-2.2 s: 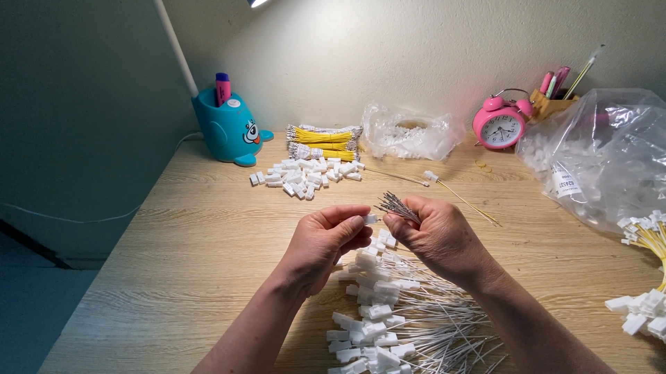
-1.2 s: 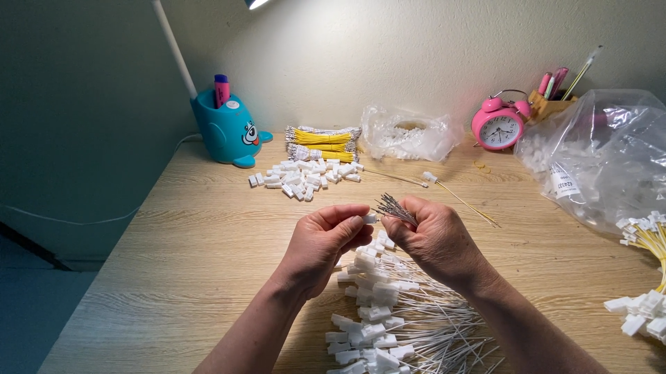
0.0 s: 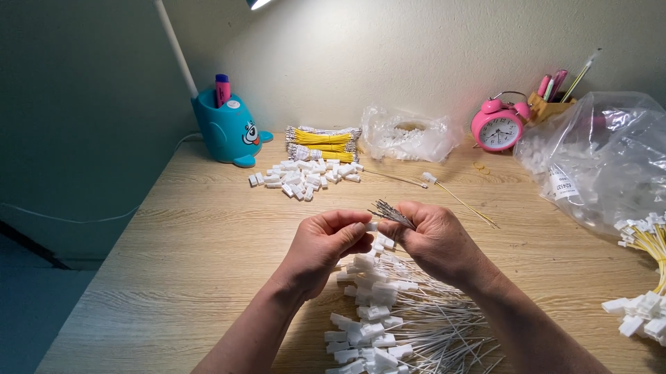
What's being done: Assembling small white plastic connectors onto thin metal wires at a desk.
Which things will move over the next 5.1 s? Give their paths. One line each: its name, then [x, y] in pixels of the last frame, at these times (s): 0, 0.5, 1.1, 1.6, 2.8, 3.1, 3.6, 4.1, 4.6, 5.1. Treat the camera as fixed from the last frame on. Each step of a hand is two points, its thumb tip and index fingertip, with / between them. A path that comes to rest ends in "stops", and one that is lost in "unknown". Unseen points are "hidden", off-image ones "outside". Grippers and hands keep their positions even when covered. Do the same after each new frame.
right hand: [381, 228]/[395, 241] [381, 225]/[390, 238] [381, 228]/[392, 238] [382, 224]/[389, 234] [379, 223]/[386, 233] [378, 224]/[385, 229] [382, 231]/[382, 237] stops

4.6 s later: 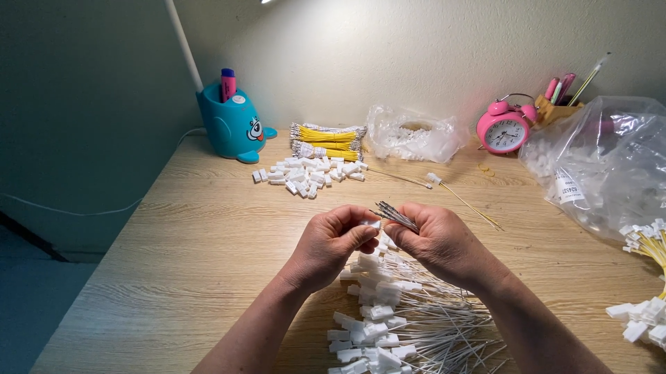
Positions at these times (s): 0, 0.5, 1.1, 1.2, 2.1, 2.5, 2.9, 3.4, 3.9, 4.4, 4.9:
bundle of white wires with metal tips: [403, 219] [401, 219] [400, 223] [400, 224] [402, 220] [398, 223] [415, 215] [504, 166] [397, 228] [434, 187] [534, 160]
small white plastic connector: [373, 224] [371, 223] [368, 228] [367, 229] [369, 227] [366, 226] [368, 230] [374, 249] hidden hidden hidden
left hand: [375, 228]/[379, 220] [373, 226]/[377, 216] [369, 232]/[373, 223] [368, 233]/[372, 224] [371, 233]/[374, 222] [368, 231]/[371, 219] [372, 237]/[376, 224] [374, 257]/[376, 241] [336, 184]/[355, 169] [405, 225]/[384, 197] [443, 258]/[442, 251]
right hand: [387, 230]/[390, 238] [385, 232]/[387, 237] [384, 235]/[386, 242] [384, 233]/[387, 242] [384, 230]/[392, 242] [381, 232]/[390, 244] [398, 217]/[404, 237] [478, 157]/[473, 169] [386, 235]/[386, 245] [426, 186]/[418, 184] [537, 138]/[538, 134]

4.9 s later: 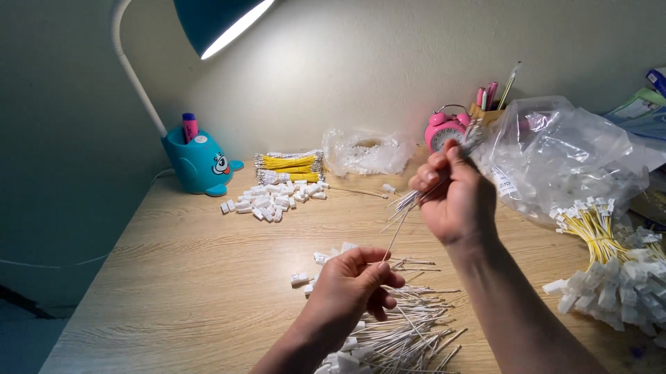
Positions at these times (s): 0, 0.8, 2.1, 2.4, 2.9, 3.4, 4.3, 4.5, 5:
bundle of white wires with metal tips: [450, 166] [369, 203] [392, 182] [388, 173] [402, 162] [386, 177] [370, 231] stops
left hand: [385, 262]/[386, 257] [337, 212]/[314, 183] [294, 208]/[293, 195] [306, 209]/[310, 200] [321, 210]/[321, 208] [314, 218]/[312, 211] [324, 250]/[326, 229] [315, 241]/[315, 229] [316, 239]/[313, 230]
right hand: [449, 147]/[448, 144] [349, 198]/[353, 220] [383, 173]/[377, 177] [368, 165]/[374, 177] [380, 151]/[387, 170] [361, 177]/[365, 185] [353, 243]/[352, 247] [351, 244]/[352, 249] [351, 241]/[358, 255]

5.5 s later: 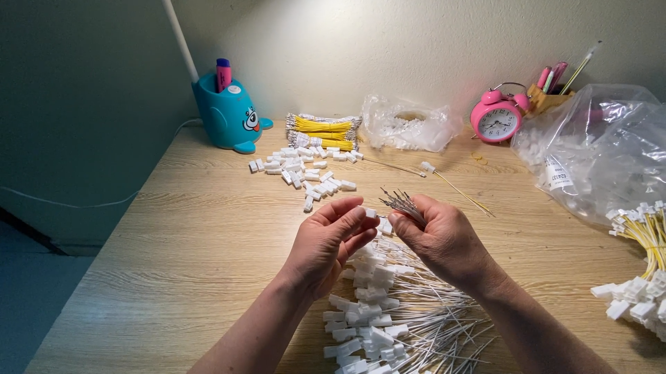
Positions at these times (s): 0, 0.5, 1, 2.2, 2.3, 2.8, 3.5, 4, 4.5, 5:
bundle of white wires with metal tips: [411, 212] [406, 214] [403, 216] [402, 225] [398, 228] [405, 218] [416, 207] [426, 199] [409, 208] [410, 207]
left hand: [361, 209]/[359, 201] [366, 212]/[364, 204] [366, 213]/[366, 206] [379, 217]/[377, 207] [379, 215]/[378, 209] [375, 213]/[377, 210] [317, 181]/[317, 172] [352, 185]/[349, 188] [352, 202]/[358, 187] [353, 202]/[354, 194]
right hand: [394, 217]/[400, 231] [391, 219]/[400, 230] [389, 218]/[398, 230] [385, 226]/[396, 249] [381, 230]/[396, 253] [385, 211]/[394, 231] [399, 210]/[409, 224] [408, 200]/[416, 215] [391, 207]/[400, 221] [393, 211]/[399, 228]

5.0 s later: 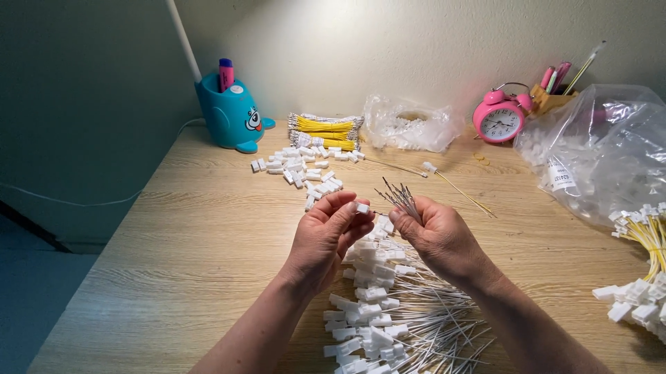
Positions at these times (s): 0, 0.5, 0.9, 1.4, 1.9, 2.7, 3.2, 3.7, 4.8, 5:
bundle of white wires with metal tips: [410, 209] [412, 209] [411, 211] [409, 212] [403, 214] [432, 201] [419, 210] [412, 211] [436, 194] [432, 199]
small white plastic connector: [360, 208] [363, 208] [367, 210] [369, 212] [374, 215] [369, 246] hidden hidden hidden hidden
small white plastic connector: [309, 204] [309, 204] [309, 204] [309, 204] [309, 204] [309, 204] [309, 204] [309, 204] [329, 200] [332, 200]
left hand: [353, 203]/[354, 195] [354, 204]/[356, 195] [357, 208]/[359, 197] [363, 209]/[363, 199] [368, 213]/[368, 203] [375, 246]/[376, 239] [379, 220]/[377, 199] [371, 209]/[374, 208] [312, 209]/[311, 202] [332, 209]/[331, 190]
right hand: [393, 212]/[399, 229] [397, 215]/[401, 226] [396, 219]/[401, 226] [398, 222]/[398, 224] [394, 219]/[394, 218] [413, 195]/[412, 212] [400, 212]/[407, 237] [393, 210]/[394, 230] [412, 196]/[415, 209] [403, 205]/[405, 212]

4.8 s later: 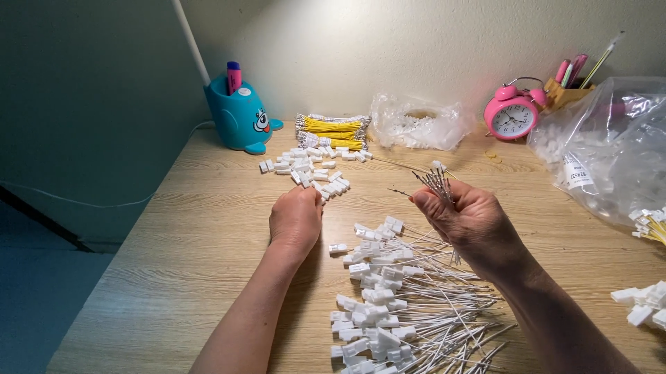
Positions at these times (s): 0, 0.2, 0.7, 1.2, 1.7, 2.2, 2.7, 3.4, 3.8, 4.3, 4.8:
bundle of white wires with metal tips: [443, 193] [438, 199] [428, 209] [427, 208] [419, 212] [416, 218] [412, 220] [444, 206] [477, 188] [412, 221] [428, 205]
small white plastic connector: [335, 200] [338, 200] [371, 215] [373, 217] [374, 218] [375, 219] [381, 222] [374, 247] hidden hidden hidden
left hand: [319, 209]/[318, 202] [339, 209]/[337, 190] [375, 224]/[377, 205] [377, 224]/[380, 206] [377, 224]/[382, 206] [377, 223]/[383, 208] [378, 224]/[384, 210] [378, 250]/[381, 243] [397, 273]/[402, 260] [379, 211]/[383, 203] [346, 196]/[350, 194]
right hand: [419, 195]/[421, 208] [409, 204]/[411, 212] [405, 221]/[404, 223] [403, 222]/[405, 225] [398, 224]/[404, 225] [397, 225]/[403, 229] [396, 228]/[403, 228] [420, 196]/[413, 211] [459, 167]/[445, 172] [396, 225]/[409, 249] [407, 213]/[414, 227]

